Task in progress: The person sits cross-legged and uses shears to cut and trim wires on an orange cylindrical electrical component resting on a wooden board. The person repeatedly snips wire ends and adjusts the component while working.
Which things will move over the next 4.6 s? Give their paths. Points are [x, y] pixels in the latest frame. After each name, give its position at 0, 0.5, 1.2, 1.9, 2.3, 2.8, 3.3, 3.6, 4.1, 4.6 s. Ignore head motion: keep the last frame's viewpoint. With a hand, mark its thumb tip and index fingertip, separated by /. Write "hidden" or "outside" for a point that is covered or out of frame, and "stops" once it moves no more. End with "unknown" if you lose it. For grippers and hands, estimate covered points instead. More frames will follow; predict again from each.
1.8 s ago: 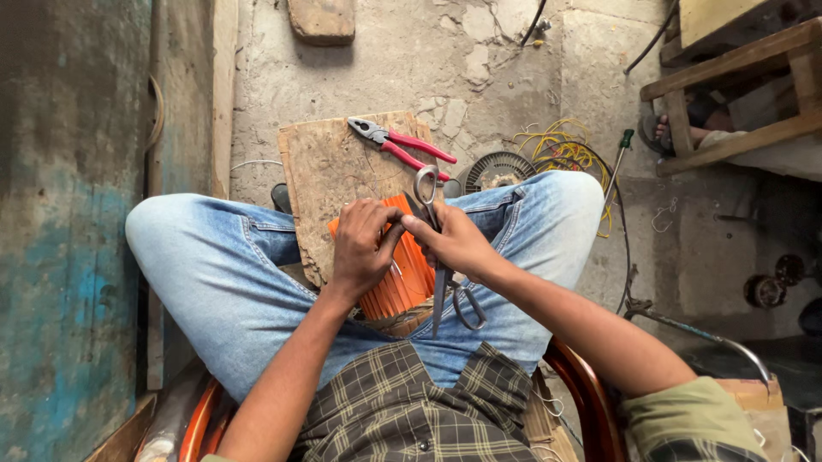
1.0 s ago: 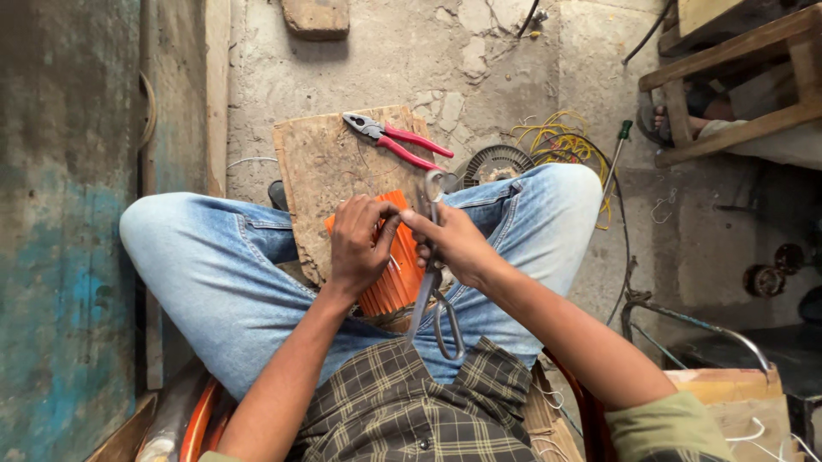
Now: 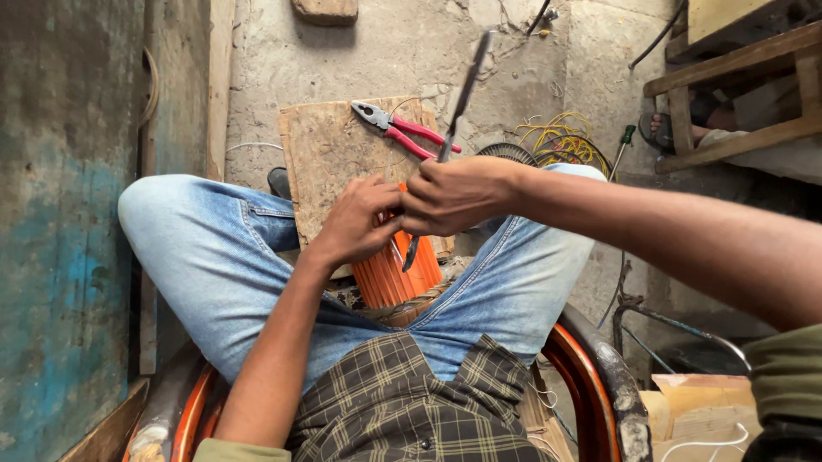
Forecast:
large metal shears: [446, 151] [479, 158] [443, 153] [537, 191] [436, 243] [550, 225] [506, 212] [541, 198] [521, 182] [520, 177]
left hand: [403, 223]/[399, 215] [409, 223]/[403, 214] [398, 222]/[393, 212] [408, 216]/[402, 209] [405, 208]/[399, 196] [405, 206]/[399, 202] stops
right hand: [420, 219]/[416, 203] [451, 228]/[446, 212] [418, 219]/[420, 204] [505, 156]/[522, 173] [407, 199]/[415, 217] [556, 162]/[549, 192] [467, 211]/[478, 194] [464, 206]/[468, 180] [459, 200]/[453, 179] [456, 203]/[459, 191]

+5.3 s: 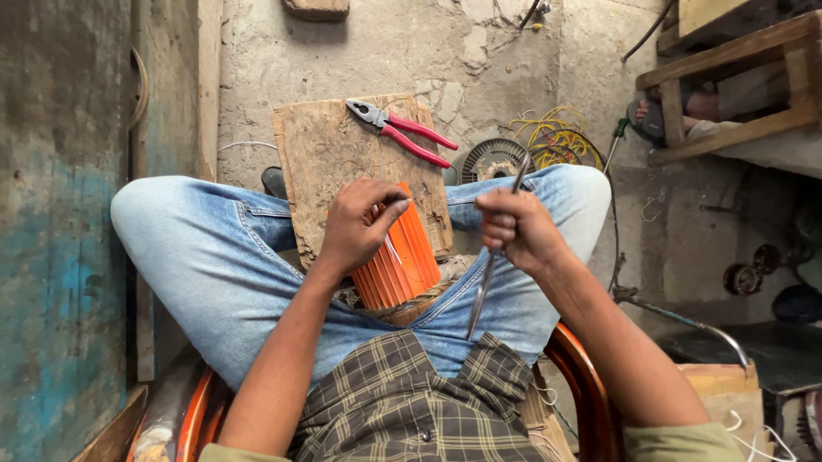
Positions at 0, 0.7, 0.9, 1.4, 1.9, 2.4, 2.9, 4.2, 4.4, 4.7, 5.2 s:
large metal shears: [498, 241] [534, 228] [518, 157] [463, 140] [558, 166] [453, 141] [467, 149] [542, 204] [509, 161] [449, 155] [541, 215]
right hand: [478, 201]/[488, 210] [545, 189]/[526, 199] [462, 178]/[471, 171] [421, 194]/[437, 183] [495, 257]/[515, 229] [432, 202]/[419, 194] [429, 206]/[428, 196] [496, 262]/[512, 234] [453, 220]/[470, 194] [417, 211]/[417, 200] [521, 186]/[525, 196]

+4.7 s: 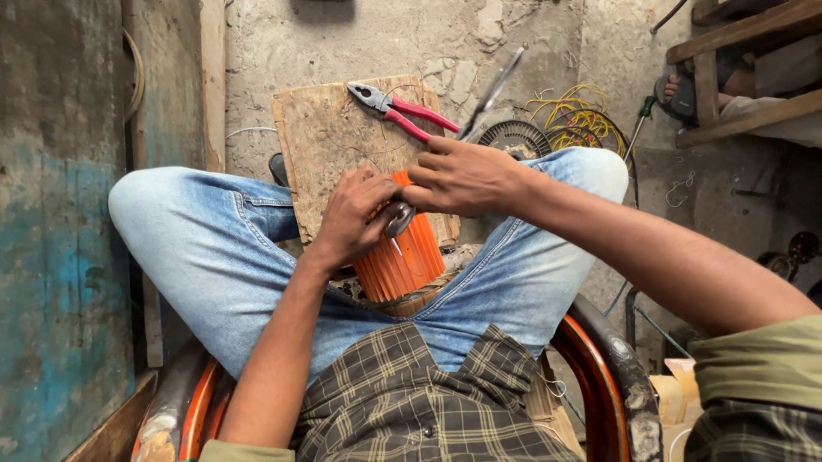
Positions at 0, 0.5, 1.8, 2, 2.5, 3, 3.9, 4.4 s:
large metal shears: [456, 144] [551, 210] [519, 131] [458, 137] [506, 201] [438, 240] [517, 346] [539, 286]
left hand: [399, 208]/[398, 196] [402, 196]/[397, 190] [403, 203]/[403, 195] [399, 203]/[401, 192] [405, 199]/[402, 192] [402, 188]/[398, 181] [392, 178]/[397, 168] [396, 183]/[401, 178]
right hand: [422, 202]/[422, 190] [530, 179]/[535, 189] [447, 186]/[465, 164] [423, 198]/[417, 186] [484, 238]/[499, 218] [407, 190]/[418, 206] [495, 309]/[494, 294] [517, 285]/[541, 247]

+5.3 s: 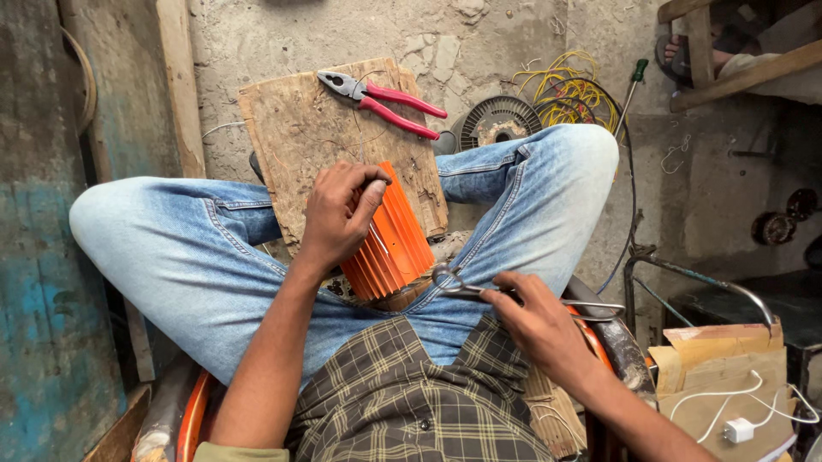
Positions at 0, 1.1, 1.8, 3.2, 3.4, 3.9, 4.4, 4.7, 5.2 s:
large metal shears: [527, 299] [500, 298] [500, 298] [456, 143] [477, 188] [432, 221] [489, 227] [564, 202] [539, 213]
left hand: [381, 184]/[383, 182] [385, 186]/[382, 180] [376, 182]/[371, 175] [386, 200]/[381, 191] [384, 195]/[379, 190] [373, 181]/[370, 177] [382, 191]/[377, 184] [390, 216]/[392, 205] [378, 193]/[370, 191]
right hand: [497, 306]/[483, 282] [415, 232]/[411, 229] [461, 240]/[466, 247] [400, 205]/[408, 184] [434, 231]/[451, 209] [384, 187]/[401, 190] [456, 179]/[465, 192] [585, 149]/[569, 166] [556, 161]/[536, 163]

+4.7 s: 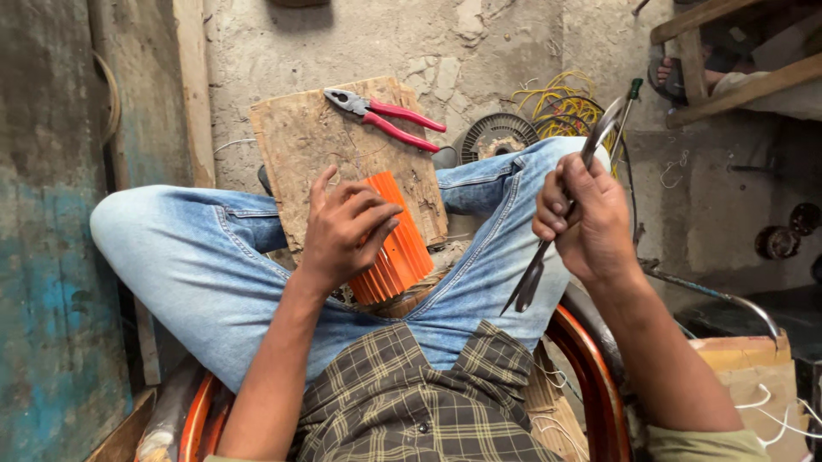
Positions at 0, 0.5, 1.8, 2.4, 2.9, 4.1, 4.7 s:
large metal shears: [563, 208] [540, 220] [461, 141] [547, 163] [433, 224] [454, 140] [519, 209]
left hand: [397, 222]/[399, 212] [385, 200]/[377, 198] [400, 206]/[401, 189] [400, 197]/[395, 191] [393, 194]/[387, 187] [395, 208]/[395, 195] [398, 200]/[392, 193]
right hand: [581, 156]/[567, 173] [555, 169]/[536, 172] [427, 197]/[423, 186] [504, 193]/[519, 193] [386, 185]/[401, 199] [412, 203]/[413, 189] [494, 156]/[501, 164]

